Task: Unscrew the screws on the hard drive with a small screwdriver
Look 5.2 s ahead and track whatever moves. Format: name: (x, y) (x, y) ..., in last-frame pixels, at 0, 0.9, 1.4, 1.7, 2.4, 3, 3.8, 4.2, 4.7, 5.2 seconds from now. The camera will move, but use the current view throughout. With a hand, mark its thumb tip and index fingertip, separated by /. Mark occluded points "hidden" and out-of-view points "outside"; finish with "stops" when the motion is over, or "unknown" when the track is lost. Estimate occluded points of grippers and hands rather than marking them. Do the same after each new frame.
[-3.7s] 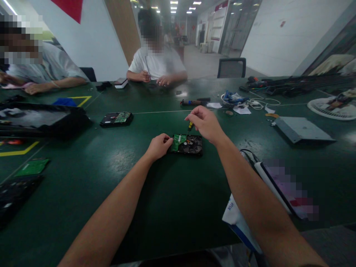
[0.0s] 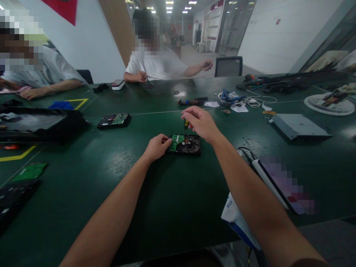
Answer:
right hand: (184, 113)/(182, 116) (184, 113)/(189, 110) (187, 115)/(185, 109) (188, 116)/(186, 110) (188, 117)/(183, 110) (188, 117)/(184, 110) (189, 118)/(186, 110) (188, 117)/(185, 109) (188, 117)/(186, 111) (189, 117)/(187, 111)

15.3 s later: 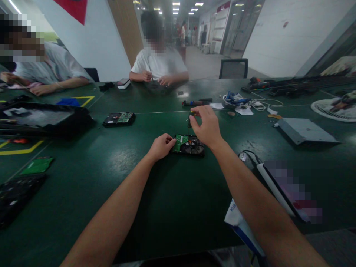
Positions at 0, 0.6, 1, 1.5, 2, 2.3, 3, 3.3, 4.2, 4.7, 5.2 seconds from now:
small yellow and black screwdriver: (191, 124) (192, 123) (191, 123) (191, 123) (192, 123) (190, 123) (196, 117) (205, 113) (202, 137) (203, 140) (200, 142)
black hard drive with green circuit board: (188, 145) (188, 145) (188, 145) (188, 145) (188, 145) (188, 145) (188, 145) (188, 145) (188, 151) (190, 154) (188, 156)
black hard drive: (17, 197) (17, 197) (17, 197) (17, 197) (17, 197) (17, 197) (17, 197) (17, 197) (17, 197) (17, 197) (4, 200)
left hand: (176, 140)/(173, 141) (175, 140)/(173, 141) (176, 140)/(173, 141) (175, 140)/(173, 141) (175, 140)/(173, 142) (175, 140)/(173, 141) (175, 140)/(173, 141) (176, 140)/(173, 142) (173, 137)/(171, 142) (102, 160)/(99, 155) (30, 183)/outside
right hand: (193, 117)/(191, 112) (193, 116)/(194, 113) (193, 116)/(193, 113) (193, 117)/(193, 113) (194, 115)/(194, 113) (192, 117)/(192, 112) (193, 112)/(199, 106) (204, 114)/(203, 111) (194, 142)/(200, 145) (196, 146)/(195, 146) (196, 150)/(187, 137)

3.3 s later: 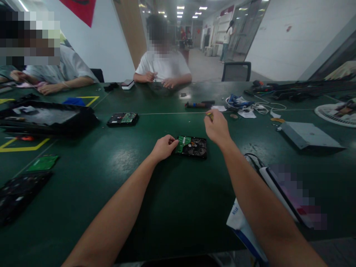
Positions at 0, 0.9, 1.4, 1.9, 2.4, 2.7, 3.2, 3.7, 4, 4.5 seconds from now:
small yellow and black screwdriver: (209, 116) (205, 139) (205, 142) (203, 144) (202, 146) (202, 148) (202, 148) (202, 149) (201, 149) (197, 153)
black hard drive with green circuit board: (191, 147) (190, 153) (193, 156) (191, 158) (191, 160) (191, 163) (190, 164) (190, 164) (190, 165) (185, 175)
black hard drive: (22, 193) (22, 193) (22, 193) (11, 196) (20, 193) (29, 191) (43, 187) (44, 187) (61, 185) (124, 162)
green circuit board: (44, 162) (44, 162) (44, 162) (44, 162) (41, 163) (42, 162) (43, 161) (46, 160) (66, 156) (134, 138)
left hand: (178, 141)/(176, 143) (176, 138)/(174, 143) (107, 159)/(103, 154) (36, 180)/outside (40, 181)/(7, 174) unknown
right hand: (208, 117)/(206, 114) (197, 144)/(202, 147) (199, 148)/(197, 148) (199, 152)/(190, 139) (200, 154)/(190, 142) (200, 156)/(191, 145) (199, 158)/(191, 145) (199, 159)/(191, 146) (200, 159)/(191, 147) (195, 167)/(188, 154)

